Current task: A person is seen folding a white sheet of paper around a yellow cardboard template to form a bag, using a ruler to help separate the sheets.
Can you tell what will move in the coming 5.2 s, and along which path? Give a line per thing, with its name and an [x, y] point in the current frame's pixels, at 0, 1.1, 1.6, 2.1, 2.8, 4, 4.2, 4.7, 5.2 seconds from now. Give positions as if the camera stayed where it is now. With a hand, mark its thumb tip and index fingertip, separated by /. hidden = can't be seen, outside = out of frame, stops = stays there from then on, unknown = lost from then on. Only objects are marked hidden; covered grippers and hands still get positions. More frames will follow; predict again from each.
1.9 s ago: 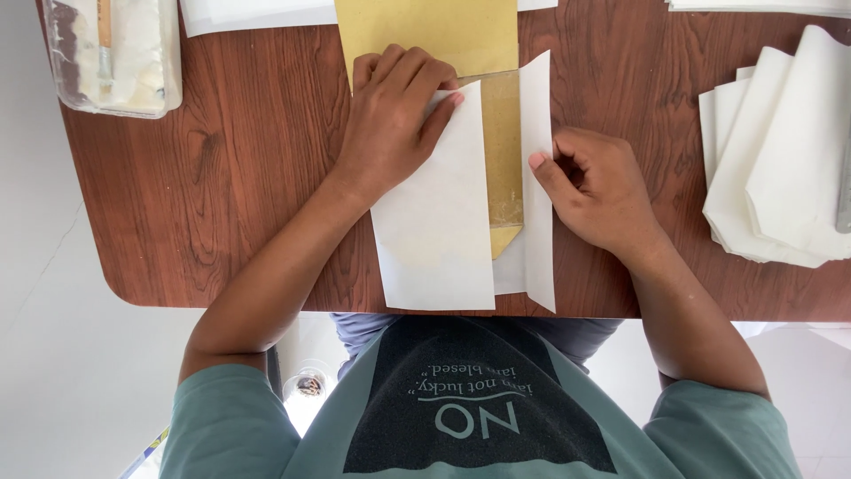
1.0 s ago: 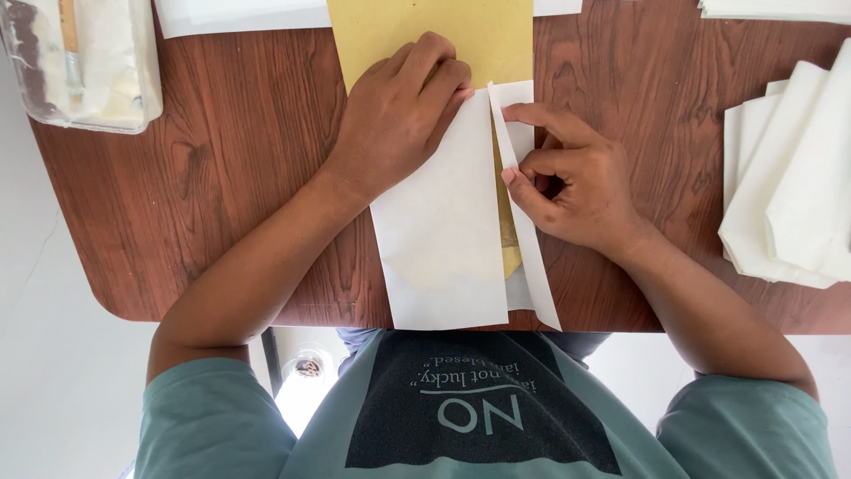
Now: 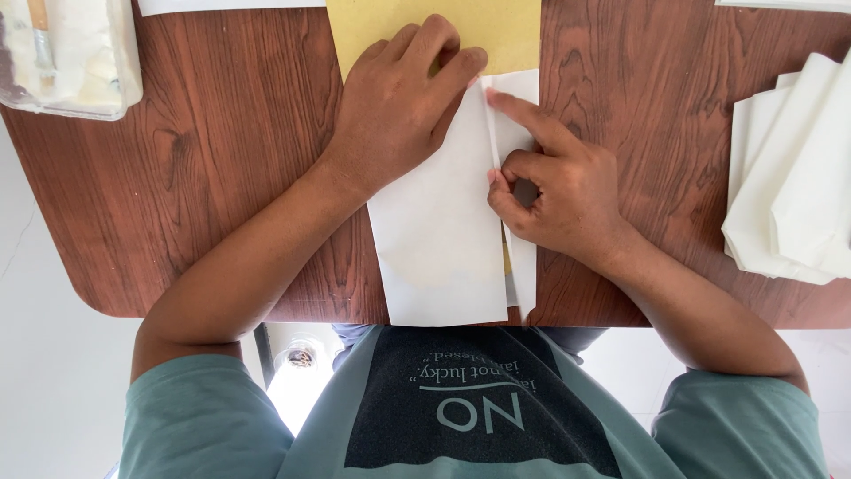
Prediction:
left hand: [445, 56]/[465, 64] [469, 233]/[468, 87] [472, 236]/[461, 91] [470, 240]/[500, 93] [464, 241]/[458, 111] [460, 244]/[472, 75] [459, 243]/[472, 77] [469, 166]/[430, 107] [455, 162]/[445, 92]
right hand: [497, 168]/[518, 190] [528, 286]/[524, 286] [543, 289]/[520, 289] [502, 294]/[500, 298] [518, 292]/[519, 259] [501, 367]/[464, 262] [503, 382]/[471, 307] [535, 138]/[536, 69] [531, 139]/[513, 80]

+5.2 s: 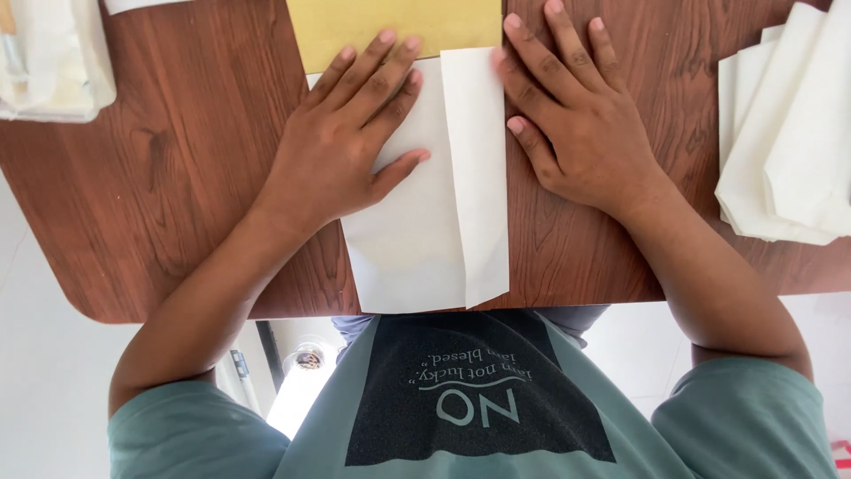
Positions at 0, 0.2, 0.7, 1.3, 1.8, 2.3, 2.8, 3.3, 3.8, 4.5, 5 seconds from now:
left hand: [436, 143]/[420, 72] [434, 132]/[428, 57] [437, 120]/[445, 44] [431, 117]/[439, 56] [449, 144]/[450, 55] [449, 133]/[429, 34] [469, 228]/[462, 123] [438, 147]/[433, 69] [422, 134]/[433, 61] [410, 131]/[439, 75] [447, 256]/[431, 93]
right hand: [511, 115]/[488, 55] [509, 111]/[476, 64] [478, 156]/[491, 98] [437, 200]/[503, 192] [475, 167]/[490, 186] [462, 168]/[478, 186] [467, 165]/[485, 183] [447, 160]/[472, 188] [443, 166]/[463, 192] [473, 279]/[480, 235] [496, 277]/[495, 276]

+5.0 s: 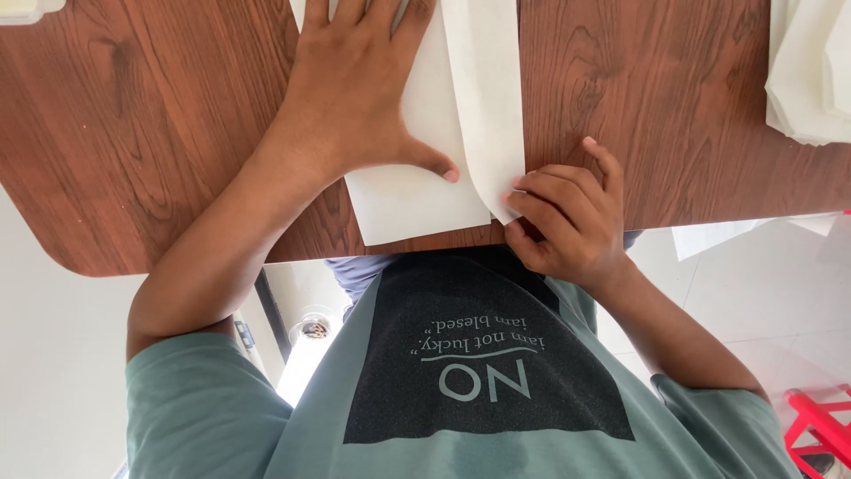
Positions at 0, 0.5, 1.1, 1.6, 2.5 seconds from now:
left hand: [459, 185]/outside [463, 178]/outside [460, 186]/outside [434, 68]/outside [438, 194]/outside
right hand: [514, 203]/[513, 203] [490, 209]/[496, 215] [493, 104]/[493, 44] [463, 242]/[429, 159] [519, 182]/[522, 150]

